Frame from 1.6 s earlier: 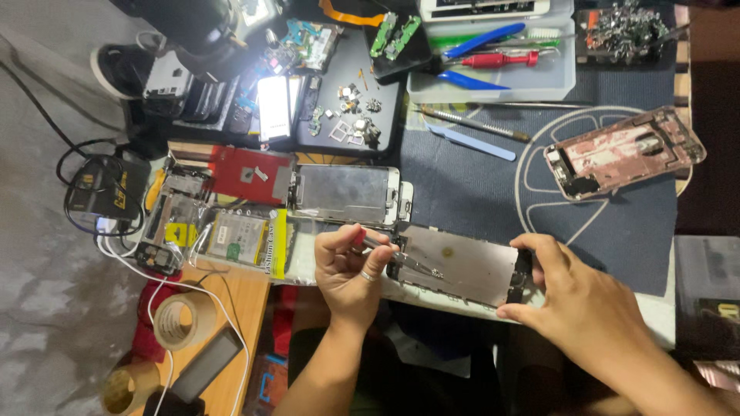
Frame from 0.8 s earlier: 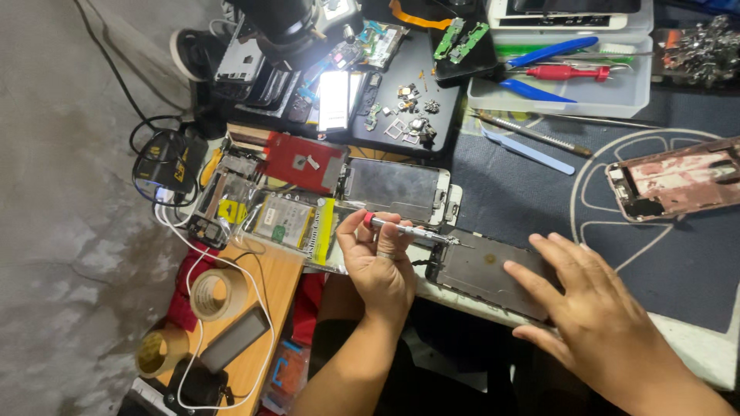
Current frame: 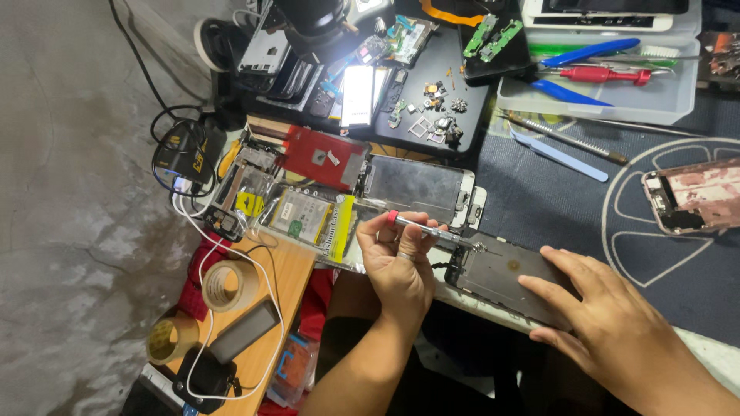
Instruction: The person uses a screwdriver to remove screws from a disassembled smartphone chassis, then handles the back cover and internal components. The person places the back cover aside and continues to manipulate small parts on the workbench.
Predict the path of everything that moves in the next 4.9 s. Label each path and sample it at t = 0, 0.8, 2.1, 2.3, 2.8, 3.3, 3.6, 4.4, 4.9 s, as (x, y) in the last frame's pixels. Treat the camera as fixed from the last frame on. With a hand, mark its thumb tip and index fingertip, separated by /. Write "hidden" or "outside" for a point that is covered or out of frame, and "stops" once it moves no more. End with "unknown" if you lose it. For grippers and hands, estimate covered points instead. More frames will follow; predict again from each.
silver precision screwdriver with red cap: (437, 232) (432, 228) (467, 223) (484, 219) (492, 221) (496, 207) (496, 206) (488, 205) (494, 201)
black phone screen assembly with metal backplate: (511, 281) (512, 287) (537, 266) stops
left hand: (411, 228)/(391, 216) (401, 222)/(388, 211) (466, 228)/(446, 217) (482, 224)/(470, 212) (490, 223)/(483, 210) (495, 212)/(485, 195) (501, 214)/(485, 199) (494, 213)/(477, 196) (499, 207)/(486, 189)
right hand: (533, 334)/(529, 276) (540, 339)/(532, 282) (570, 288)/(558, 263) (572, 290)/(558, 264) stops

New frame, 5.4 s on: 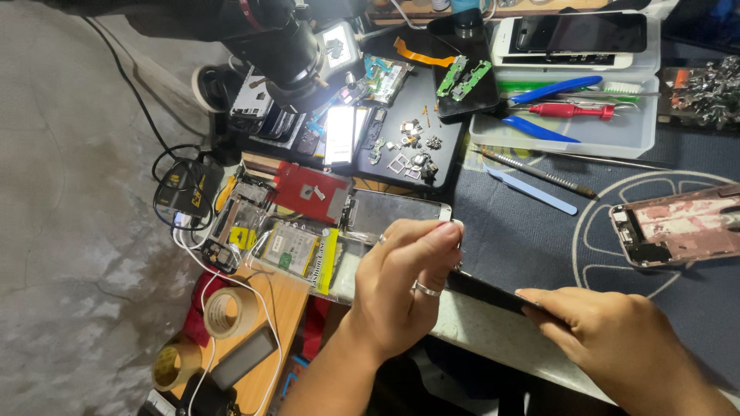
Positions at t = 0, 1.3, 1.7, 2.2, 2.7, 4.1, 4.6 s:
left hand: (453, 247)/(446, 228) (458, 242)/(444, 219) (455, 244)/(431, 217) (459, 243)/(439, 220) (460, 241)/(438, 225) (451, 242)/(459, 222) (463, 241)/(437, 215)

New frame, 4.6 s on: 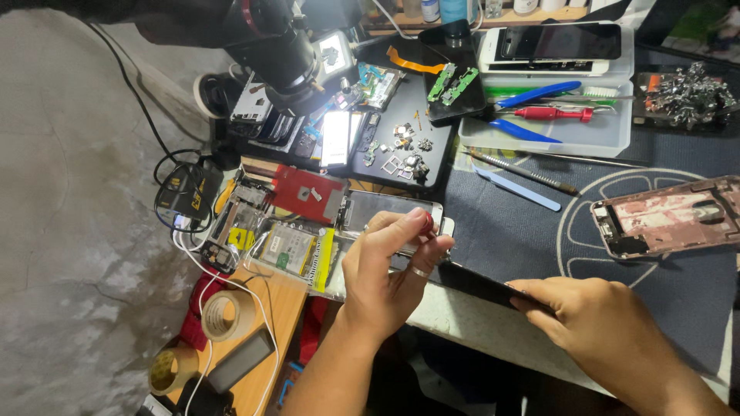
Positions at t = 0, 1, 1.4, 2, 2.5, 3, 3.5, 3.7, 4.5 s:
silver precision screwdriver with red cap: (429, 230) (441, 231) (454, 235) (459, 245) (459, 248) (453, 265) (486, 280) (491, 280) (446, 273)
left hand: (447, 234)/(421, 207) (440, 232)/(400, 198) (447, 232)/(411, 204) (464, 243)/(418, 219) (459, 244)/(413, 221) (466, 274)/(419, 254) (500, 290)/(463, 266) (504, 287)/(471, 266) (463, 284)/(417, 261)
right hand: (522, 310)/(509, 284) (501, 302)/(503, 266) (516, 286)/(524, 267) (502, 283)/(513, 266) (510, 292)/(518, 271) (526, 311)/(511, 290) (523, 316)/(508, 287) (524, 316)/(508, 289) (545, 329)/(523, 302)

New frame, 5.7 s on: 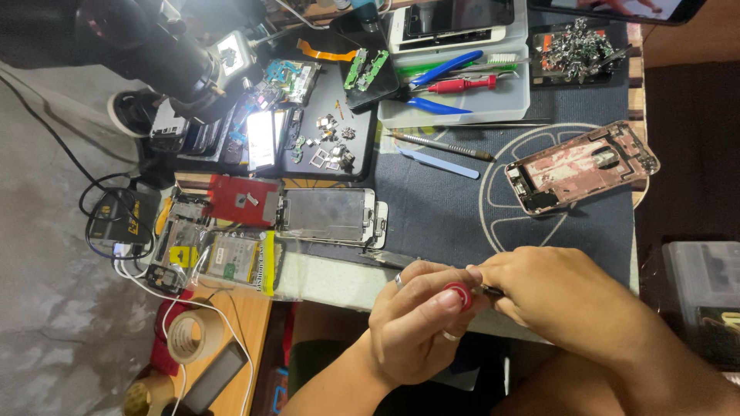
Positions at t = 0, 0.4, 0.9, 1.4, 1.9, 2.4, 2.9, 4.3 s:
silver precision screwdriver with red cap: (467, 295) (475, 292) (493, 293) (498, 293) (486, 282) (494, 270) (490, 276) hidden
black phone screen assembly with metal backplate: (437, 272) (438, 269) (409, 263) (406, 261) (400, 258) (393, 254) (387, 255) hidden
left hand: (478, 303)/(458, 285) (482, 303)/(468, 284) (479, 301)/(493, 286) (488, 297)/(502, 284) (482, 299)/(483, 284) (492, 290)/(497, 267) (490, 290)/(515, 259) (489, 281)/(486, 251)
right hand: (491, 304)/(478, 285) (484, 305)/(486, 289) (498, 295)/(504, 293) (494, 291)/(506, 294) (492, 295)/(507, 291) (494, 292)/(510, 289) (497, 292)/(508, 293) (499, 301)/(505, 292)

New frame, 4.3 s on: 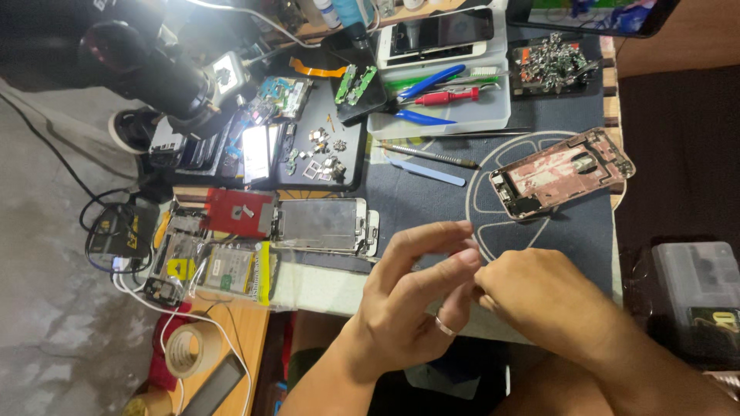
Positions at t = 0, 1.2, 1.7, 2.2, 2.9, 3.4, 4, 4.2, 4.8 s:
silver precision screwdriver with red cap: hidden hidden (458, 269) (418, 241) (409, 233) (404, 232) (405, 232) (397, 233) (318, 232)
black phone screen assembly with metal backplate: hidden hidden hidden (437, 276) (438, 274) (439, 274) (439, 274) (439, 274) (418, 272)
left hand: (471, 280)/(464, 250) (472, 288)/(481, 248) (477, 274)/(461, 234) (424, 238)/(377, 189) (415, 232)/(365, 191) (415, 233)/(364, 193) (406, 234)/(357, 195) (399, 234)/(351, 196) (315, 235)/(264, 208)
right hand: (487, 303)/(493, 294) (482, 297)/(488, 293) (483, 298)/(483, 289) (482, 300)/(462, 273) (457, 266)/(455, 258) (453, 256)/(454, 238) (472, 232)/(452, 217) (492, 236)/(481, 221) (466, 290)/(470, 271)

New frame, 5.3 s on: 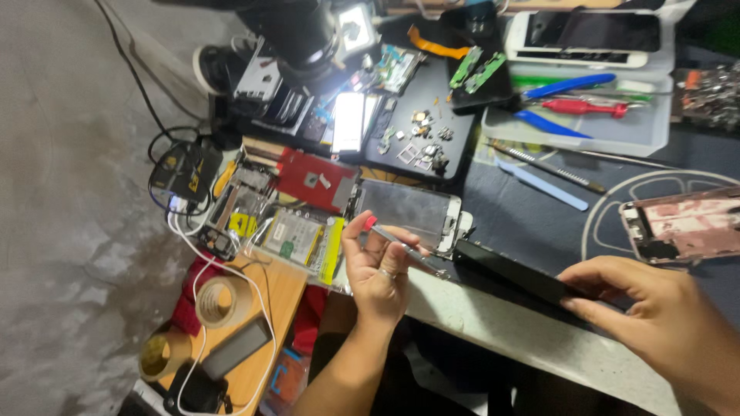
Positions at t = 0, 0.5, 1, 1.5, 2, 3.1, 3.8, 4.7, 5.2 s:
silver precision screwdriver with red cap: (408, 251) (388, 238) (397, 246) (404, 245) (415, 250) (532, 263) (584, 266) (577, 263) (561, 276)
black phone screen assembly with metal backplate: (517, 281) (528, 299) (505, 310) (555, 295) (549, 288) (547, 283) (562, 283) (557, 289) (558, 293)
left hand: (395, 247)/(370, 214) (377, 236)/(363, 208) (381, 238)/(366, 212) (389, 236)/(374, 209) (397, 252)/(362, 214) (528, 270)/(520, 242) (561, 271)/(594, 244) (558, 263)/(590, 239) (577, 274)/(590, 238)
right hand: (572, 308)/(566, 286) (573, 344)/(565, 306) (526, 363)/(523, 304) (563, 302)/(568, 262) (573, 288)/(574, 267) (567, 298)/(550, 271) (571, 300)/(554, 269) (567, 294)/(554, 272) (566, 294)/(552, 271)

